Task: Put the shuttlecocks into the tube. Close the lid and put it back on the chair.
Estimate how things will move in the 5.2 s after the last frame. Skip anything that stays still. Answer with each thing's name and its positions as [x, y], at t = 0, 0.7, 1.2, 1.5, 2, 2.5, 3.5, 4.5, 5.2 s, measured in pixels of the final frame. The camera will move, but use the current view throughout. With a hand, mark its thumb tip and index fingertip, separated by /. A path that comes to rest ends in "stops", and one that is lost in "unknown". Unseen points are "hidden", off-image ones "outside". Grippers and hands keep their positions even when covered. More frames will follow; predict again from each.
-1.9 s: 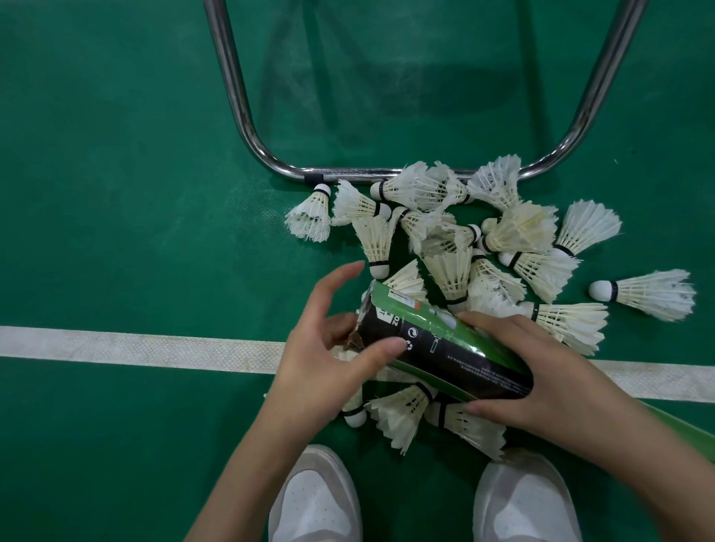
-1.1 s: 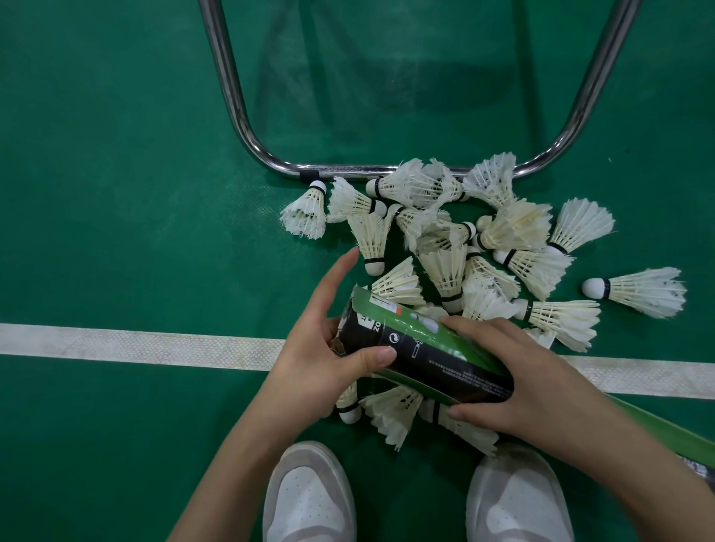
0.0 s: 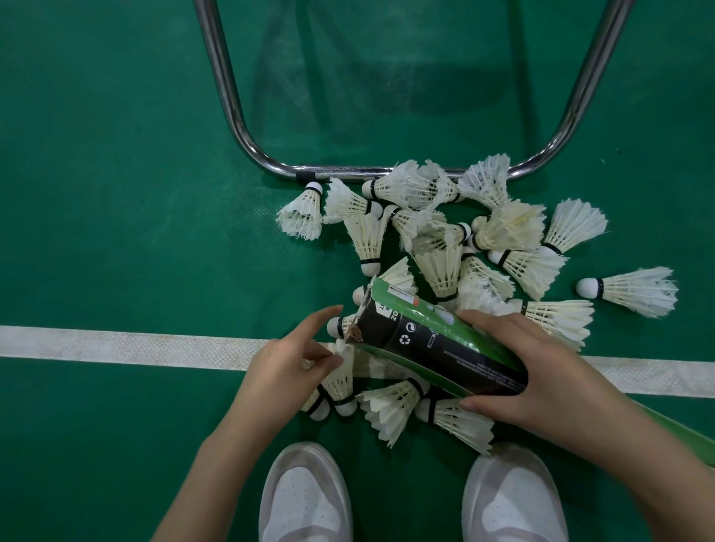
green shuttlecock tube with torn label: [525, 374] [525, 377] [525, 377] [527, 379] [528, 381] [524, 385] [602, 170] hidden hidden
white feather shuttlecock: [338, 380] [319, 289] hidden hidden hidden hidden hidden hidden hidden
left hand: [343, 350]/[345, 297] [297, 275]/[275, 232] [361, 303]/[351, 264] [392, 338]/[364, 262] [401, 345]/[380, 261] [392, 360]/[378, 266] [471, 20]/outside unknown
right hand: [456, 415]/[452, 319] [454, 416]/[450, 321] [451, 416]/[447, 321] [453, 418]/[451, 326] [456, 423]/[447, 321] [445, 421]/[436, 316] [499, 240]/[514, 8] unknown

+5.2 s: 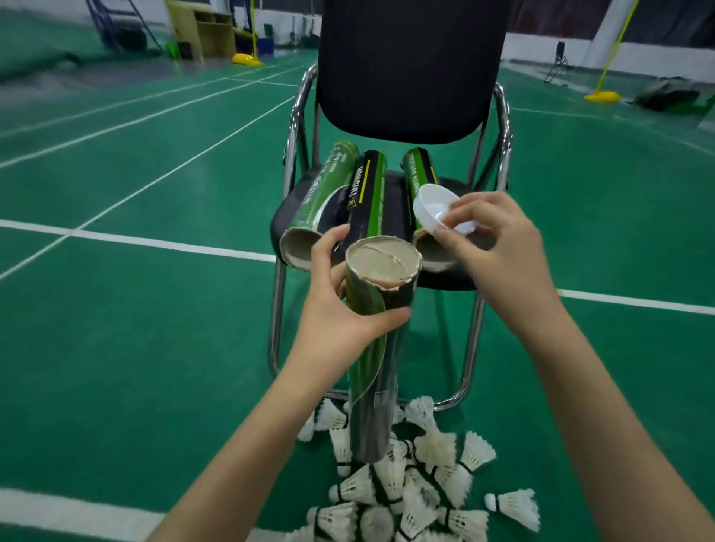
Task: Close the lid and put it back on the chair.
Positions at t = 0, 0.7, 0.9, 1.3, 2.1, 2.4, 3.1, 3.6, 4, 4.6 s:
green shuttlecock tube with torn label: [377, 346] [312, 417] [302, 422] [288, 432] [288, 444] [291, 447] [296, 453] [293, 455] [282, 456] [244, 305]
white plastic tube lid: [442, 210] [323, 314] [307, 329] [295, 353] [293, 361] [297, 366] [303, 373] [298, 383] [286, 392] [241, 274]
left hand: [411, 318]/[360, 230] [358, 372]/[303, 277] [340, 380]/[295, 297] [320, 398]/[286, 331] [293, 373]/[288, 342] [303, 376]/[293, 347] [304, 390]/[296, 357] [296, 400]/[288, 366] [289, 399]/[281, 378] [252, 287]/[202, 214]
right hand: [435, 228]/[437, 228] [321, 341]/[324, 332] [296, 357]/[294, 320] [284, 367]/[295, 316] [287, 372]/[295, 327] [292, 369]/[297, 331] [320, 356]/[302, 340] [310, 377]/[303, 337] [286, 407]/[285, 374] [231, 322]/[232, 214]

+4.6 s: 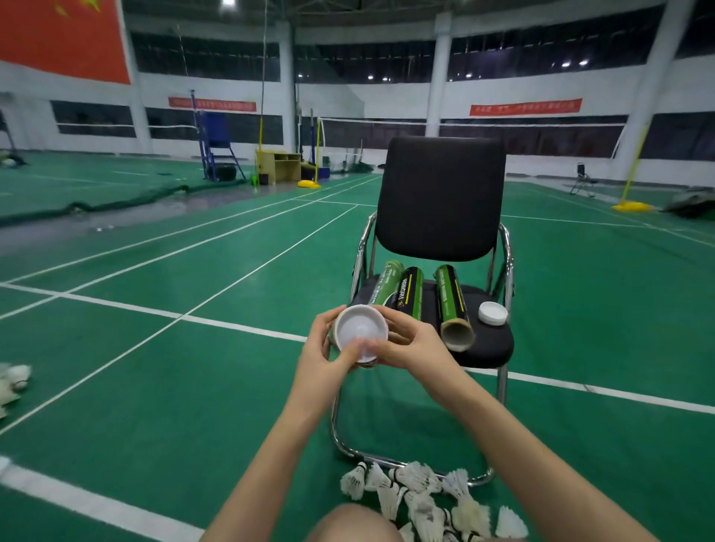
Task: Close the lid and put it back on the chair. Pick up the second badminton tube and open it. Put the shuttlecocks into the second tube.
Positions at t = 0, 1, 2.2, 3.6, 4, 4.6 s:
green shuttlecock tube with torn label: [360, 344] [367, 311] [375, 302] [385, 307] stops
white plastic tube lid: [361, 332] [371, 337] [369, 341] [377, 339] stops
black Hangyu shuttlecock tube: [409, 293] [409, 293] [430, 308] [512, 379] [496, 454] outside
left hand: [367, 335]/[351, 310] [372, 340]/[376, 314] [367, 335]/[369, 315] [419, 372]/[428, 342] [408, 447]/[414, 418] [391, 517]/[404, 510]
right hand: [364, 344]/[364, 311] [379, 341]/[380, 316] [454, 347]/[439, 322] [456, 403]/[465, 340] [453, 481]/[456, 427] outside/[452, 508]

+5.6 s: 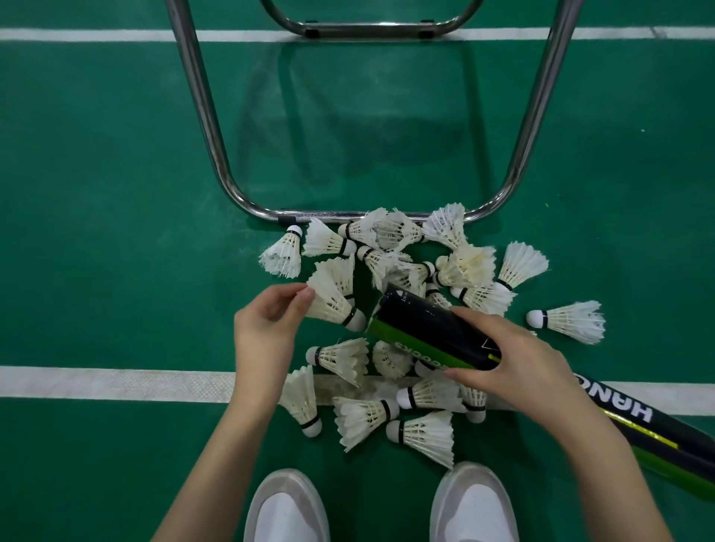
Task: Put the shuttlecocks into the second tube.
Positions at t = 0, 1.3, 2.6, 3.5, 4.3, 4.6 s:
black Hangyu shuttlecock tube: [542, 389] [527, 386] [540, 400] [538, 399] [525, 398] [523, 399]
white feather shuttlecock: [340, 359] [340, 359] [350, 351] [361, 297] hidden hidden
left hand: [311, 287]/[314, 285] [393, 350]/[385, 319] [351, 350]/[362, 330] [348, 308]/[350, 309] [401, 358]/[395, 350] [398, 360]/[396, 337]
right hand: [441, 371]/[446, 304] [426, 380]/[429, 307] [447, 381]/[457, 311] [438, 382]/[447, 311] [429, 391]/[432, 319] [428, 393]/[431, 320]

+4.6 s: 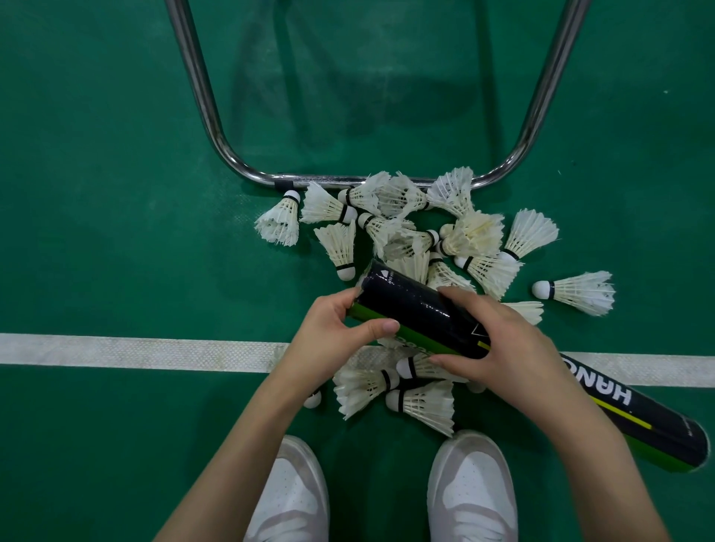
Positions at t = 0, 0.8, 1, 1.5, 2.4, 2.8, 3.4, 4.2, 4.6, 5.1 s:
white feather shuttlecock: [312, 398] [300, 374] [303, 372] [312, 278] hidden hidden hidden hidden hidden hidden
white feather shuttlecock: [363, 389] [363, 389] [363, 389] [363, 389] [363, 389] [363, 389] [363, 389] [323, 299] [333, 280] hidden
left hand: [399, 325]/[398, 302] [319, 354]/[314, 337] [317, 345]/[315, 339] [293, 260]/[288, 254] [397, 327]/[374, 266] [393, 325]/[379, 256] [363, 359]/[347, 321] [312, 299]/[301, 267] [318, 283]/[301, 245] [377, 317]/[357, 262]

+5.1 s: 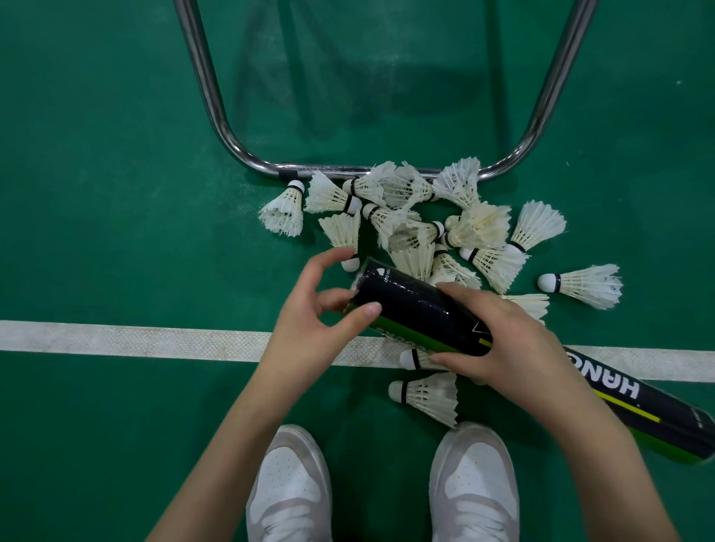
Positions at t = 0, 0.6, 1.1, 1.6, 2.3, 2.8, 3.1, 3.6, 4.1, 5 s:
black Hangyu shuttlecock tube: [532, 361] [526, 361] [533, 350] [543, 350] [543, 355] [541, 353] [541, 352] [545, 352] [564, 358] [562, 366]
white feather shuttlecock: [394, 321] [394, 321] [394, 321] [394, 321] [394, 321] [394, 321] [394, 321] [394, 321] [394, 321] [366, 303]
left hand: [381, 307]/[362, 252] [386, 321]/[375, 244] [358, 265]/[336, 211] [337, 239]/[342, 198] [314, 234]/[291, 199] [384, 258]/[373, 226] [418, 303]/[407, 230] [424, 301]/[412, 215] [388, 319]/[373, 263] [365, 313]/[359, 286]
right hand: [427, 358]/[431, 282] [420, 365]/[423, 289] [436, 341]/[443, 268] [445, 337]/[456, 263] [445, 338]/[455, 264] [439, 340]/[449, 265] [440, 345]/[447, 268] [445, 346]/[451, 270] [473, 347]/[485, 274] [468, 349]/[481, 277]

